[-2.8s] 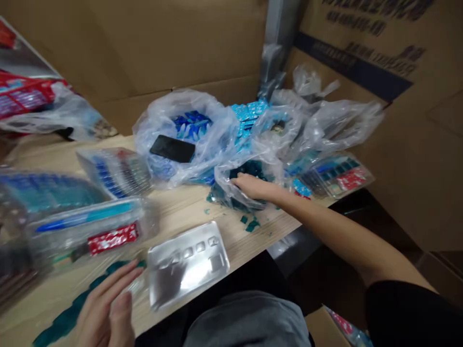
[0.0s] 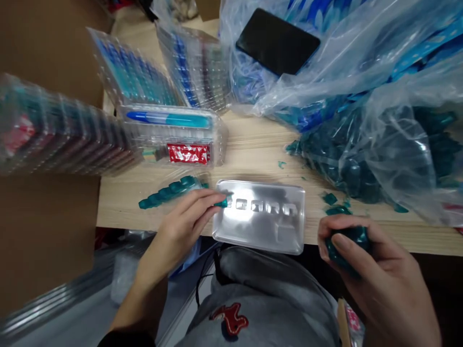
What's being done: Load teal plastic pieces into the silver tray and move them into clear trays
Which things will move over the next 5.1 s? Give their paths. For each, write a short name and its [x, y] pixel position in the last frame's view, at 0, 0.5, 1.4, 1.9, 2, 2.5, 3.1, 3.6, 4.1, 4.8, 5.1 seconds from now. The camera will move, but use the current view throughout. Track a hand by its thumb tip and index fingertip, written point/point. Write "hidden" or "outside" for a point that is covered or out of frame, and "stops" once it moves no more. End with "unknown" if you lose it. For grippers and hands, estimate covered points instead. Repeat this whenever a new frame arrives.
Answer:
handful of teal plastic pieces: [348, 246] [318, 239] [287, 242] [311, 242] [307, 240] [287, 241] [301, 257] [299, 265] [326, 251] [312, 243] [299, 245]
teal plastic piece: hidden hidden [259, 247] [240, 206] [243, 206] stops
teal plastic piece: hidden hidden hidden hidden hidden hidden [272, 236] [267, 242] [257, 208] [266, 211] [270, 212]
left hand: [219, 208]/[228, 198] [225, 211]/[236, 200] [254, 250]/[263, 240] [237, 213]/[247, 196] [242, 212]/[253, 197] [260, 245]/[290, 231] [259, 241]/[275, 222] [262, 243]/[263, 236] [249, 217]/[265, 203] [290, 250]/[314, 233] [289, 258]/[304, 251]
right hand: [332, 235]/[330, 226] [308, 231]/[305, 223] [262, 243]/[264, 230] [287, 239]/[286, 228] [283, 239]/[281, 227] [263, 243]/[258, 225] [273, 245]/[273, 248] [270, 252]/[266, 261] [300, 238]/[294, 234] [296, 253]/[283, 205] [293, 256]/[273, 204]

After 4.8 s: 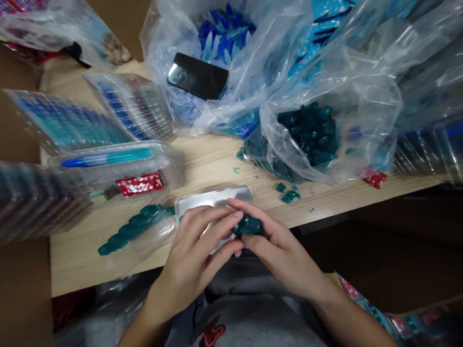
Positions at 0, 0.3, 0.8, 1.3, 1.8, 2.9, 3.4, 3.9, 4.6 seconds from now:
handful of teal plastic pieces: [249, 227] [245, 232] [241, 238] [244, 245] [273, 226] [260, 239] [265, 245] [265, 255] [273, 209]
teal plastic piece: hidden hidden [230, 235] [220, 246] [232, 209] stops
teal plastic piece: hidden hidden hidden hidden hidden [241, 240] [238, 238] [236, 261] [245, 205]
left hand: [234, 239]/[243, 218] [233, 246]/[241, 235] [231, 247]/[236, 226] [209, 250]/[219, 238] [233, 215]/[239, 200] [234, 246]/[240, 250] [231, 243]/[235, 246] [230, 263]/[227, 267] [243, 206]/[239, 204]
right hand: [236, 239]/[222, 203] [236, 243]/[221, 205] [232, 237]/[214, 235] [226, 241]/[220, 243] [266, 236]/[255, 202] [240, 247]/[238, 234] [240, 254]/[237, 236] [243, 262]/[247, 263] [254, 205]/[243, 199]

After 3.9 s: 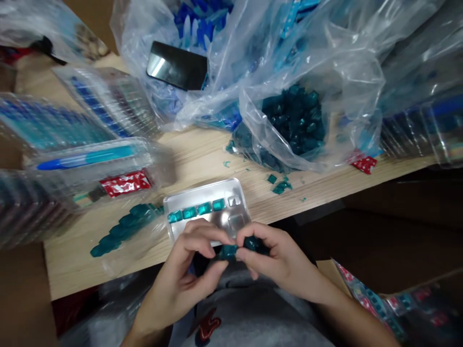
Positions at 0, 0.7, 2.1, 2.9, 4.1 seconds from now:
clear plastic blister tray: [207, 215] [207, 215] [212, 215] [193, 229] [116, 233]
handful of teal plastic pieces: [255, 246] [263, 200] [275, 233] [272, 235] [207, 226]
teal plastic piece: [174, 217] [174, 217] [174, 217] [149, 229] [73, 252]
teal plastic piece: [190, 212] [190, 212] [190, 212] [165, 223] [87, 241]
teal plastic piece: [204, 208] [204, 208] [204, 208] [189, 211] [107, 228]
teal plastic piece: [218, 204] [218, 204] [218, 204] [205, 205] [120, 218]
teal plastic piece: [227, 253] [237, 198] [235, 197] [225, 194] [137, 207]
left hand: [220, 255]/[215, 258] [233, 199]/[230, 196] [210, 239]/[209, 247] [192, 253]/[201, 259] [146, 238]/[136, 225]
right hand: [233, 253]/[238, 254] [245, 197]/[233, 192] [257, 229]/[248, 215] [256, 227]/[249, 207] [205, 226]/[198, 217]

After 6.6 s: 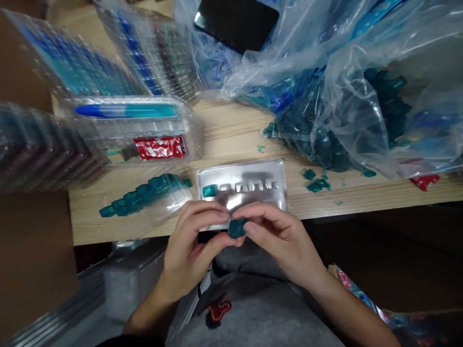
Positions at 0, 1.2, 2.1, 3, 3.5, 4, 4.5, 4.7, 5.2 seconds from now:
handful of teal plastic pieces: hidden hidden [431, 102] [313, 222] [284, 280] [297, 240] [296, 232] [297, 243] [287, 242]
teal plastic piece: [237, 227] [226, 190] stops
teal plastic piece: hidden hidden hidden [287, 209] [259, 261] [243, 190] [247, 191] stops
left hand: [229, 233]/[228, 220] [223, 198]/[229, 196] [215, 208]/[227, 197] [264, 212]/[279, 220] [249, 268]/[258, 254] [243, 196]/[246, 185] [255, 228]/[269, 211] [271, 237]/[283, 222] [272, 241]/[281, 228]
right hand: [239, 226]/[233, 220] [460, 153]/outside [422, 94]/[370, 118] [281, 218]/[274, 202] [254, 256]/[239, 268] [290, 235]/[278, 214] [282, 245]/[285, 181] [276, 253]/[299, 183] [272, 251]/[283, 189]

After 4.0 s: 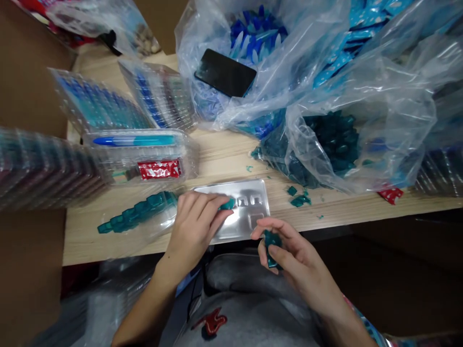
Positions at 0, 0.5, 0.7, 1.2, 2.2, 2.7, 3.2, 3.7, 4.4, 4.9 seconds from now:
handful of teal plastic pieces: [272, 248] [268, 239] [266, 247] [260, 248] [287, 254] [292, 236] [288, 244] [288, 256] [311, 241] [307, 234]
teal plastic piece: hidden hidden hidden hidden [244, 234] [243, 202] stops
teal plastic piece: hidden hidden hidden hidden hidden hidden [270, 230] [258, 240] [261, 201] [260, 201]
left hand: [229, 209]/[230, 200] [235, 238]/[246, 221] [249, 245]/[258, 231] [251, 249]/[258, 237] [241, 242]/[241, 233] [246, 209]/[241, 197] [256, 237]/[276, 225] [252, 243]/[251, 241] [264, 207]/[266, 198] [265, 207]/[264, 198]
right hand: [266, 243]/[257, 225] [259, 252]/[258, 196] [253, 260]/[262, 197] [251, 259]/[253, 203] [264, 248]/[262, 254] [292, 250]/[292, 217] [279, 257]/[276, 210] [269, 248]/[263, 243] [293, 230]/[286, 225] [290, 225]/[283, 219]

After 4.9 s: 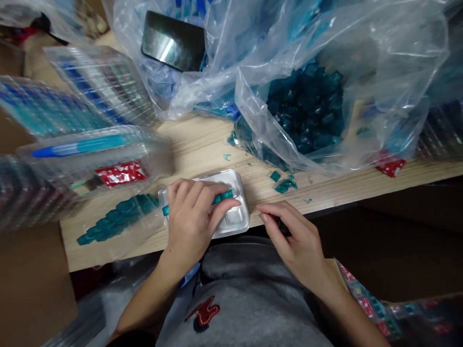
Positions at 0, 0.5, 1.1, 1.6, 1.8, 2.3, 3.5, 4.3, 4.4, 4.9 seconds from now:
clear plastic blister tray: [205, 206] [205, 206] [205, 206] [205, 206] [205, 206] [202, 208] [88, 233] [63, 232] [63, 232] [71, 237]
handful of teal plastic pieces: [281, 227] [273, 223] [257, 210] [249, 204] [280, 210] [269, 238] [215, 213] [185, 236] [203, 225] [217, 204]
teal plastic piece: [166, 210] [166, 210] [166, 210] [166, 210] [166, 210] [166, 210] [67, 242] hidden hidden hidden
teal plastic piece: [184, 205] [184, 205] [184, 205] [184, 205] [184, 205] [184, 205] [77, 234] hidden hidden hidden
teal plastic piece: [199, 201] [199, 201] [199, 201] [199, 201] [199, 201] [199, 201] [90, 225] hidden hidden hidden
teal plastic piece: [216, 200] [216, 200] [216, 200] [216, 200] [216, 200] [216, 200] [105, 215] hidden hidden hidden
teal plastic piece: [228, 195] [226, 195] [228, 193] [229, 191] [227, 194] [227, 194] [113, 206] hidden hidden hidden
left hand: [234, 201]/[233, 191] [222, 200]/[226, 190] [227, 198]/[226, 190] [201, 240]/[204, 238] [201, 235]/[204, 240] [203, 234]/[206, 235] [113, 247]/[111, 228] unknown
right hand: [265, 217]/[254, 213] [256, 212]/[244, 205] [236, 200]/[227, 194] [227, 196]/[222, 186] [257, 202]/[252, 186] [250, 230]/[240, 216] [213, 219]/[208, 199] [194, 240]/[174, 230] [210, 228]/[190, 218] [221, 209]/[218, 192]

